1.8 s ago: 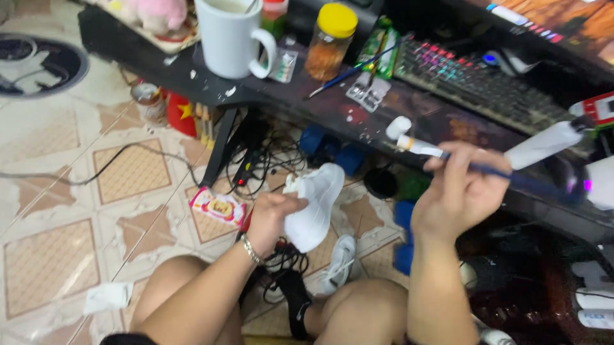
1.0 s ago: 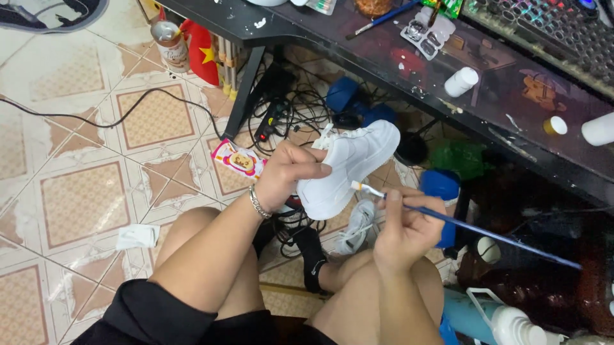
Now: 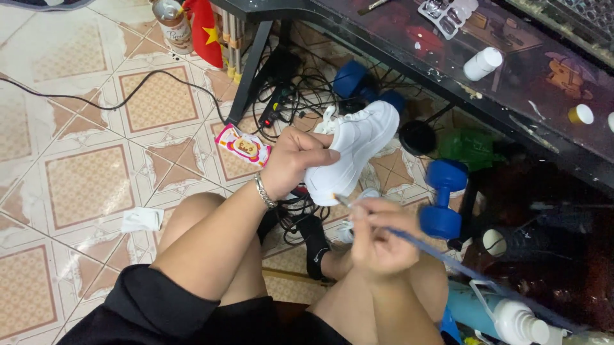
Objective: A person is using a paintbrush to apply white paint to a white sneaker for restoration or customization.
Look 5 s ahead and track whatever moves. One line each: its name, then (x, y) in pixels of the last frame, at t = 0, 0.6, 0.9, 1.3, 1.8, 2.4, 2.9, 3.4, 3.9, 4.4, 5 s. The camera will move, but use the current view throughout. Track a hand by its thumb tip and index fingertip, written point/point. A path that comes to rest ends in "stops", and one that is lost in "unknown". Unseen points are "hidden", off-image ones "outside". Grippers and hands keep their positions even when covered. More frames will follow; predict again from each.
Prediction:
white sneaker: (351, 151) (348, 149) (347, 148) (348, 150) (358, 160) (359, 162) (353, 152) (346, 148) (348, 147) (342, 148) (336, 149)
long blue paintbrush: (451, 262) (454, 258) (456, 258) (469, 249) (476, 225) (476, 233) (464, 250) (468, 235) (478, 233) (465, 258) (460, 250)
left hand: (332, 156)/(313, 171) (334, 158)/(322, 173) (334, 156)/(323, 170) (335, 157)/(319, 175) (340, 164)/(317, 180) (340, 170)/(309, 183) (335, 161)/(310, 175) (333, 153)/(323, 166) (331, 154)/(322, 164) (326, 150)/(323, 154) (326, 149)/(327, 149)
right hand: (354, 205)/(367, 224) (372, 194)/(379, 218) (371, 193)/(377, 215) (380, 192)/(386, 212) (395, 187)/(403, 203) (390, 190)/(400, 212) (362, 197)/(372, 217) (372, 191)/(383, 209) (390, 182)/(399, 201) (360, 201)/(376, 221) (356, 197)/(367, 217)

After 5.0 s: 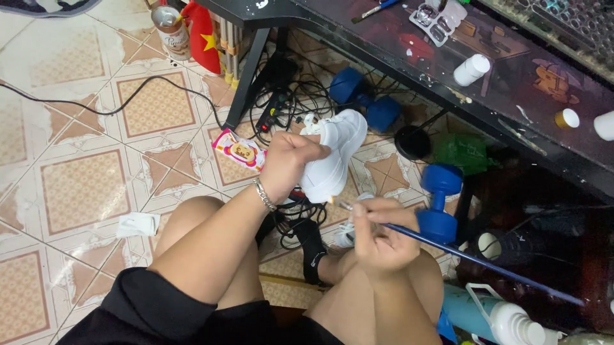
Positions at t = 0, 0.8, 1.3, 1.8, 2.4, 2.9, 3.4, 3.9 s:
white sneaker: (333, 153) (349, 160) (349, 163) (354, 164) (344, 159) (331, 159) (323, 165) (328, 168)
long blue paintbrush: (454, 251) (474, 222) (480, 238) (474, 221) (472, 225) (463, 242) (449, 219) (445, 214)
left hand: (323, 153)/(324, 153) (335, 169)/(312, 181) (337, 172)/(305, 184) (336, 169)/(311, 183) (328, 159)/(321, 166) (326, 153)/(324, 155) (322, 156)/(324, 160) (326, 160)/(328, 163)
right hand: (351, 200)/(363, 219) (380, 186)/(392, 201) (383, 193)/(394, 213) (386, 186)/(394, 199) (386, 183)/(391, 202) (364, 197)/(376, 215) (366, 182)/(373, 193) (362, 185)/(369, 194)

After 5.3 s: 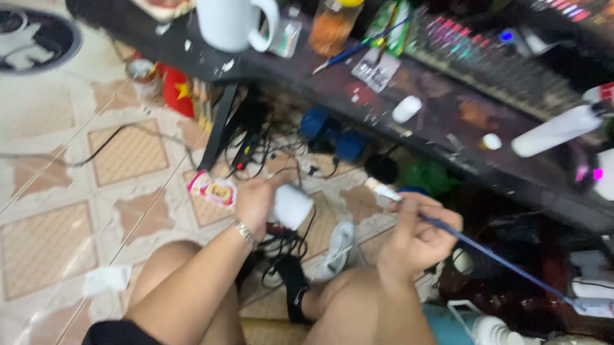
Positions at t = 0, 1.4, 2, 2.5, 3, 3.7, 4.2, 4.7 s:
white sneaker: (292, 205) (308, 196) (318, 190) (323, 190) (321, 187) (323, 186) (321, 177) (320, 175)
long blue paintbrush: (472, 245) (569, 87) (574, 92) (564, 121) (423, 239) (426, 250) (410, 248) (417, 257)
left hand: (289, 178)/(283, 188) (294, 201)/(294, 199) (306, 185)/(301, 200) (312, 183)/(296, 200) (301, 174)/(295, 183) (300, 174)/(294, 186) (295, 170)/(291, 181) (293, 169)/(291, 178)
right hand: (410, 196)/(424, 214) (468, 83)/(484, 81) (474, 82)/(489, 82) (502, 91)/(520, 99) (362, 217)/(376, 229) (356, 208)/(366, 223) (337, 218)/(349, 233) (345, 214)/(352, 232)

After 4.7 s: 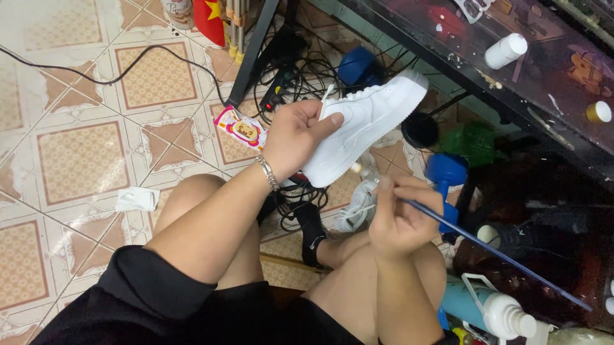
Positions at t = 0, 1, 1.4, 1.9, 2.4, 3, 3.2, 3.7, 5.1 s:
white sneaker: (363, 127) (359, 124) (353, 122) (346, 127) (345, 125) (354, 128) (360, 138) (360, 144) (364, 151)
long blue paintbrush: (468, 236) (453, 245) (461, 242) (451, 244) (449, 247) (465, 227) (469, 220) (470, 225) (462, 238)
left hand: (334, 115)/(329, 125) (330, 112)/(327, 123) (326, 107)/(322, 123) (324, 110)/(322, 126) (320, 108)/(317, 125) (329, 113)/(324, 129) (340, 119)/(330, 135) (342, 123)/(328, 141) (344, 135)/(331, 151)
right hand: (389, 175)/(394, 196) (364, 183)/(375, 203) (371, 179)/(379, 202) (366, 181)/(373, 197) (367, 176)/(371, 196) (383, 166)/(389, 182) (382, 172)/(391, 192) (376, 173)/(386, 192) (383, 169)/(386, 184)

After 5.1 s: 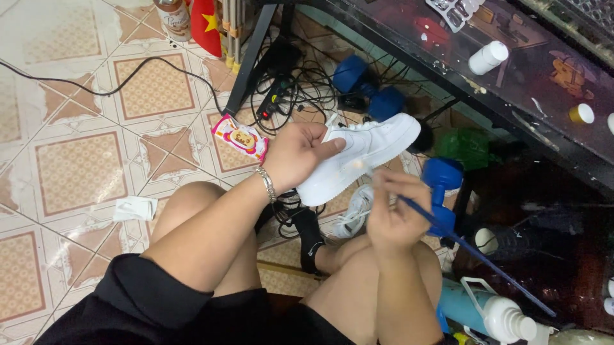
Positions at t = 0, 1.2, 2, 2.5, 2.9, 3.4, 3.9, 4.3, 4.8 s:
long blue paintbrush: (454, 239) (470, 238) (470, 241) (468, 240) (440, 256) (440, 257) (424, 240) (448, 237) (431, 245)
right hand: (376, 172)/(379, 187) (387, 174)/(395, 192) (398, 171)/(401, 186) (396, 171)/(399, 185) (385, 174)/(385, 193) (385, 178)/(383, 196) (354, 187)/(358, 204) (360, 183)/(362, 196) (329, 199)/(337, 215)

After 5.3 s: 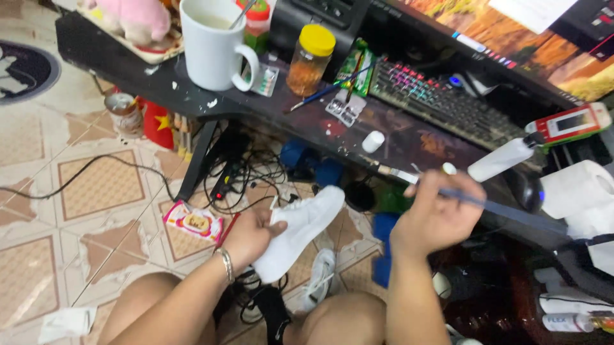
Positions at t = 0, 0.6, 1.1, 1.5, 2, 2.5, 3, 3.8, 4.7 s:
white sneaker: (297, 231) (308, 239) (306, 236) (305, 237) (300, 228) (296, 222) (295, 218) stops
long blue paintbrush: (483, 204) (499, 114) (505, 125) (503, 125) (455, 213) (409, 240) (397, 268) (391, 275) (389, 275)
left hand: (286, 224)/(282, 231) (299, 218)/(269, 237) (294, 217)/(264, 236) (293, 216)/(264, 236) (282, 212)/(275, 230) (276, 202)/(267, 224) (273, 200)/(268, 221) stops
right hand: (435, 172)/(453, 180) (404, 119)/(421, 109) (421, 115)/(438, 112) (415, 117)/(435, 111) (408, 184)/(417, 193) (347, 212)/(357, 222) (338, 225)/(349, 239) (339, 225)/(347, 243) (335, 223)/(343, 238)

